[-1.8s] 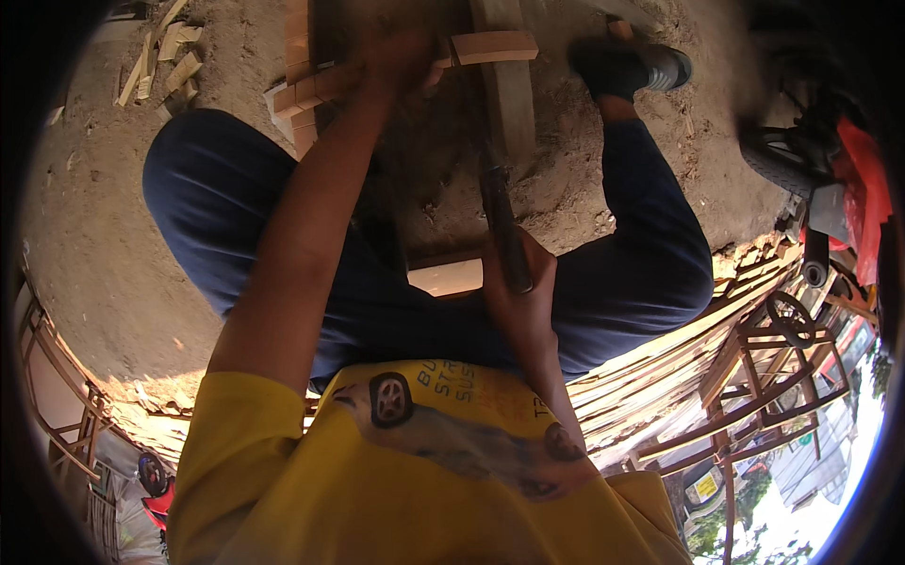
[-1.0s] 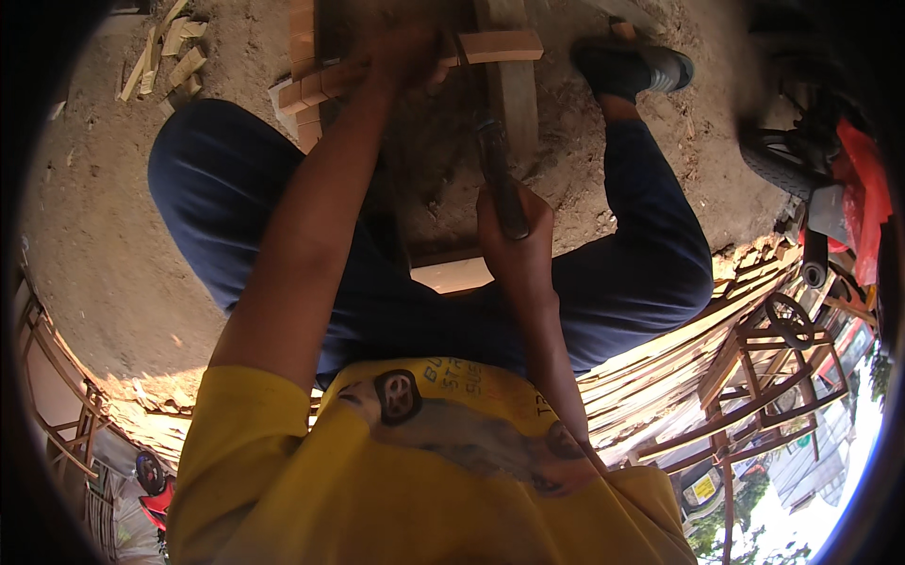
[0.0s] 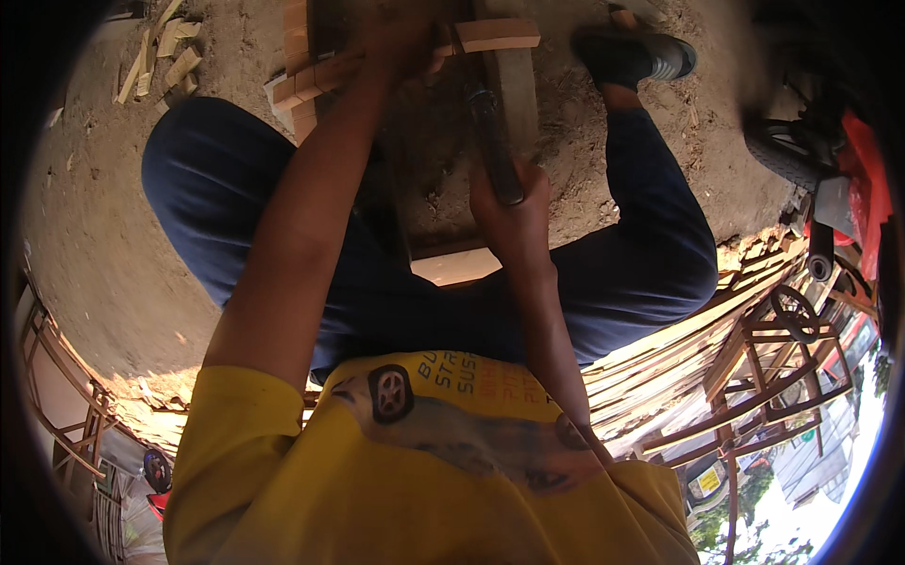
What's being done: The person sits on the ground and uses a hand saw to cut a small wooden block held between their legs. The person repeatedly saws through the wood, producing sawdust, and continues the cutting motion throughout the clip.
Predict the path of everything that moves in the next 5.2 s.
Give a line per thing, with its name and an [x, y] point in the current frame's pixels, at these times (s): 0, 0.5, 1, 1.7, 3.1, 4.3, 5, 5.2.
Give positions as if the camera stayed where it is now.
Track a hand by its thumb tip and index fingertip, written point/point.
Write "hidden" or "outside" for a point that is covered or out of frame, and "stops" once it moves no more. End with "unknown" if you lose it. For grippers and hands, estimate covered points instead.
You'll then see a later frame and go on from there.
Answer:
hand saw with dark handle: [481, 105] [490, 144] [481, 105] [481, 104] [460, 154] [472, 118] [477, 87] [491, 172]
left hand: [433, 60]/[429, 32] [429, 37]/[422, 28] [430, 49]/[423, 37] [432, 57]/[422, 43] [430, 58]/[423, 37] [436, 58]/[425, 38] [428, 59]/[416, 41] [433, 46]/[422, 23]
right hand: [482, 176]/[482, 191] [488, 202]/[494, 222] [472, 167]/[477, 180] [479, 162]/[482, 177] [454, 218]/[462, 213] [466, 188]/[468, 199] [461, 161]/[465, 174] [482, 214]/[485, 231]

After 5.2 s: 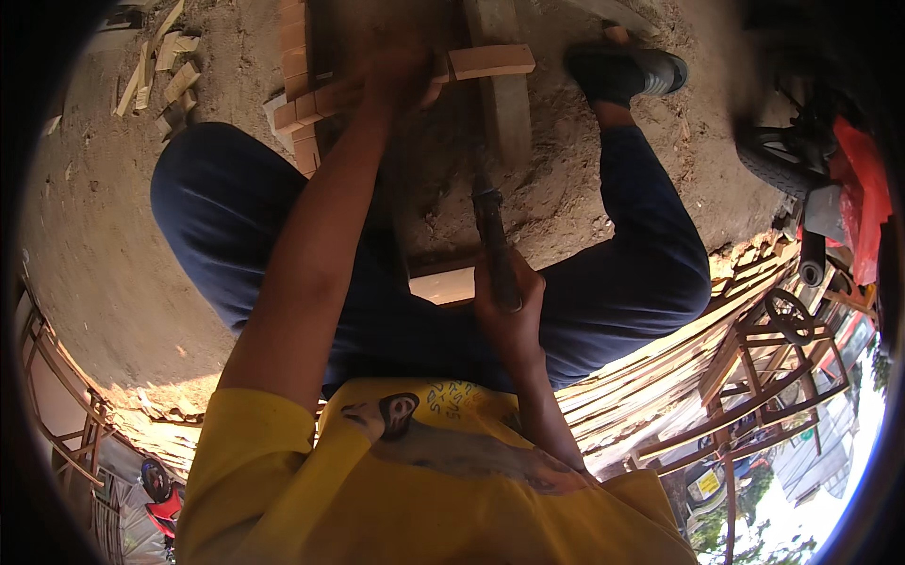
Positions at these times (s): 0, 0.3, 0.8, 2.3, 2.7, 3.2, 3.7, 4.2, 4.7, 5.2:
hand saw with dark handle: [485, 195] [476, 182] [483, 186] [463, 126] [458, 122] [478, 201] [483, 228] [489, 208] [491, 209] [476, 187]
narrow wooden strip with saw cuts: [461, 64] [454, 61] [455, 61] [438, 63] [437, 62] [452, 63] stops
left hand: [426, 65]/[415, 42] [423, 73]/[418, 50] [422, 76]/[418, 56] [413, 76]/[418, 47] [409, 80]/[417, 53] [429, 76]/[416, 55] [427, 79]/[416, 62] [431, 79]/[421, 57] [429, 76]/[421, 53] [422, 70]/[415, 55]
right hand: [477, 236]/[480, 252] [470, 225]/[473, 237] [470, 234]/[475, 248] [452, 222]/[461, 209] [453, 215]/[458, 208] [474, 270]/[479, 283] [481, 291]/[484, 297] [492, 276]/[493, 284] [495, 276]/[497, 281] [479, 274]/[481, 274]

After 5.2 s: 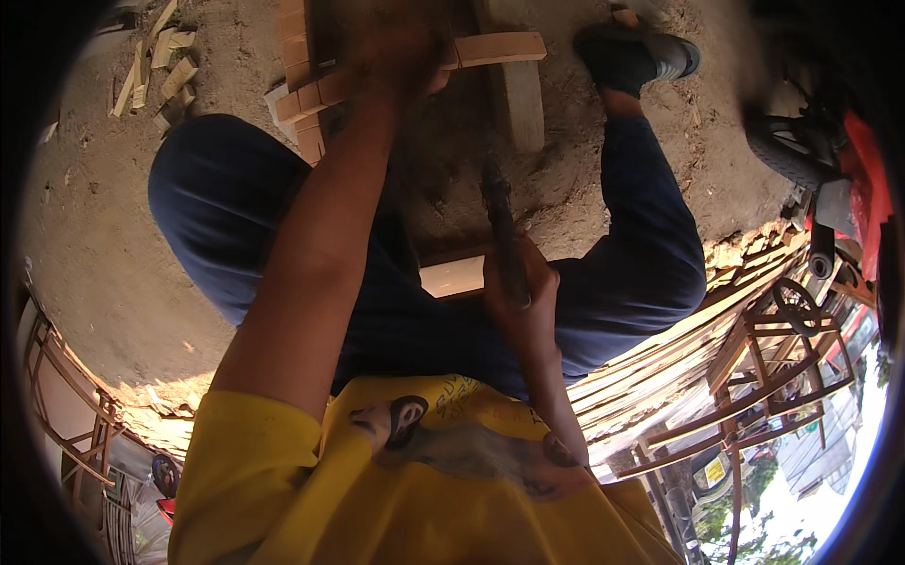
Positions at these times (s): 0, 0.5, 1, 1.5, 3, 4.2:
hand saw with dark handle: [492, 178] [510, 224] [480, 137] [487, 164] [490, 207] [499, 186]
narrow wooden strip with saw cuts: [468, 51] [460, 49] [450, 48] [452, 67] [453, 52] [474, 51]
left hand: [431, 55]/[424, 40] [425, 51]/[421, 36] [422, 65]/[421, 38] [424, 73]/[429, 47] [429, 67]/[420, 43] [438, 68]/[429, 52]
right hand: [495, 267]/[496, 267] [501, 290]/[506, 297] [473, 237]/[478, 221] [481, 248]/[487, 224] [486, 284]/[490, 296] [495, 261]/[495, 267]

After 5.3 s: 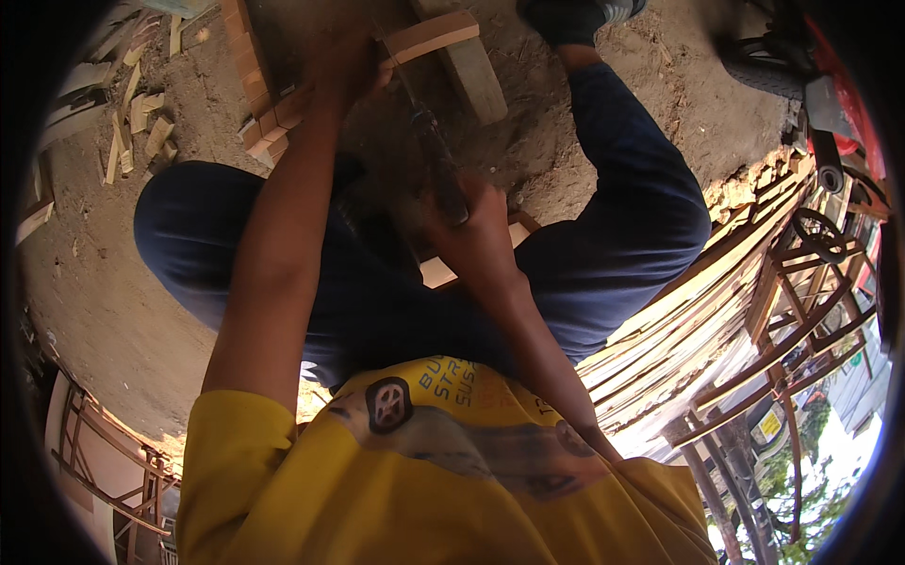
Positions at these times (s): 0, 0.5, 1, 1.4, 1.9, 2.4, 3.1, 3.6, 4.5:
hand saw with dark handle: [420, 119] [449, 181] [440, 152] [425, 130] [467, 207] [465, 217] [460, 171] [495, 241] [447, 183]
left hand: [376, 62]/[370, 41] [369, 67]/[356, 45] [359, 74]/[354, 51] [363, 72]/[360, 44] [374, 69]/[359, 42] [354, 36]/[342, 54] [365, 38]/[351, 56] [362, 42]/[349, 57] [365, 33]/[350, 49]
right hand: [441, 207]/[446, 213] [457, 261]/[465, 230] [449, 234]/[452, 202] [440, 220]/[441, 196] [487, 286]/[490, 292] [477, 301]/[484, 306] [476, 249]/[472, 247] [500, 308]/[502, 311] [472, 277]/[472, 269]

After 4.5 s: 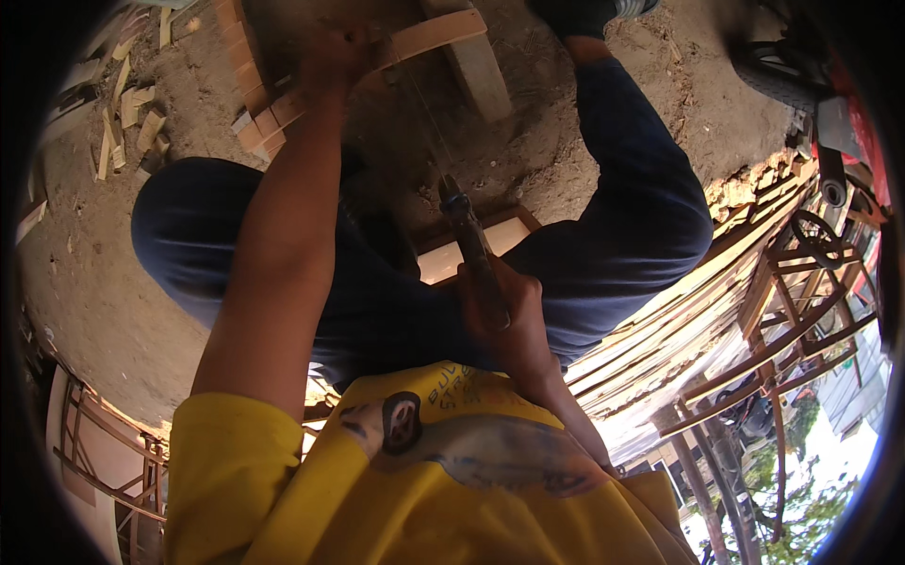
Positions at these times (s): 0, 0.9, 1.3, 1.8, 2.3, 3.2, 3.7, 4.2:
hand saw with dark handle: [450, 189] [478, 231] [465, 222] [414, 107] [454, 193] [459, 201] [408, 109] [462, 211]
left hand: [366, 23]/[351, 38] [357, 34]/[339, 41] [363, 28]/[350, 34] [363, 39]/[347, 34] [358, 25]/[340, 41] [353, 26]/[337, 47] stops
right hand: [472, 284]/[472, 276] [497, 308]/[500, 316] [475, 293]/[478, 299] [428, 193]/[431, 179] [458, 265]/[464, 255] [463, 279]/[468, 261] [419, 194]/[421, 163] [469, 284]/[473, 274]

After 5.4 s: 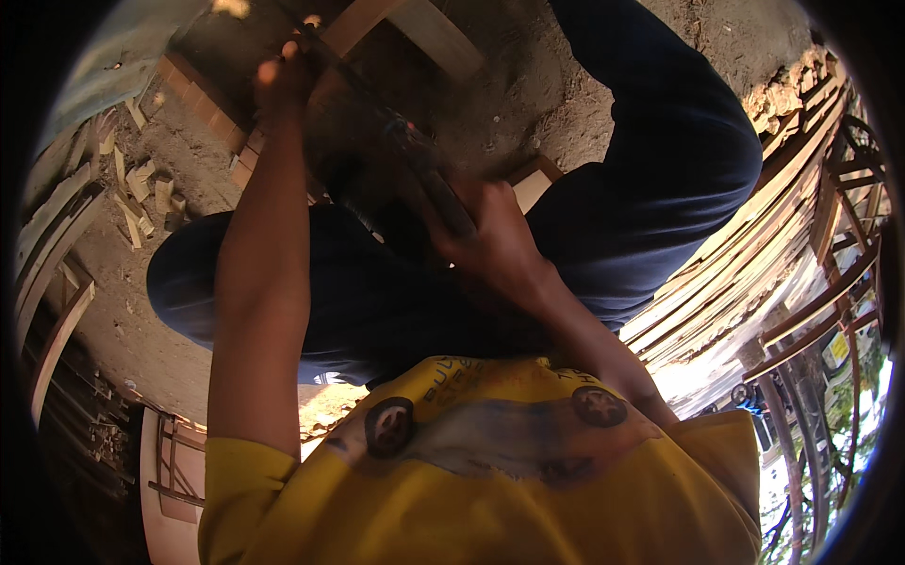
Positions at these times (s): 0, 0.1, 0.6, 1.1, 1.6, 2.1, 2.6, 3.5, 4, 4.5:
hand saw with dark handle: [394, 130] [363, 85] [504, 173] [528, 132] [450, 157] [442, 133] [400, 110] [387, 124] [435, 196] [410, 150]
narrow wooden strip with saw cuts: [341, 37] [341, 37] [325, 50] [341, 41] [353, 45] [368, 52] [372, 21] [369, 25] [366, 27] [363, 17]
left hand: [296, 50]/[288, 62] [302, 44]/[291, 53] [304, 46]/[291, 51] [346, 66]/[318, 41] [342, 69]/[330, 42] [355, 73]/[333, 37] [352, 51]/[326, 36] [348, 49]/[335, 43] [345, 53]/[336, 42] [345, 35]/[320, 24]
right hand: [430, 209]/[434, 191] [393, 160]/[400, 142] [525, 273]/[536, 268] [538, 242]/[558, 242] [473, 231]/[483, 223] [463, 207]/[476, 202] [429, 179]/[437, 174] [415, 199]/[426, 198] [456, 269]/[467, 273] [436, 214]/[451, 219]

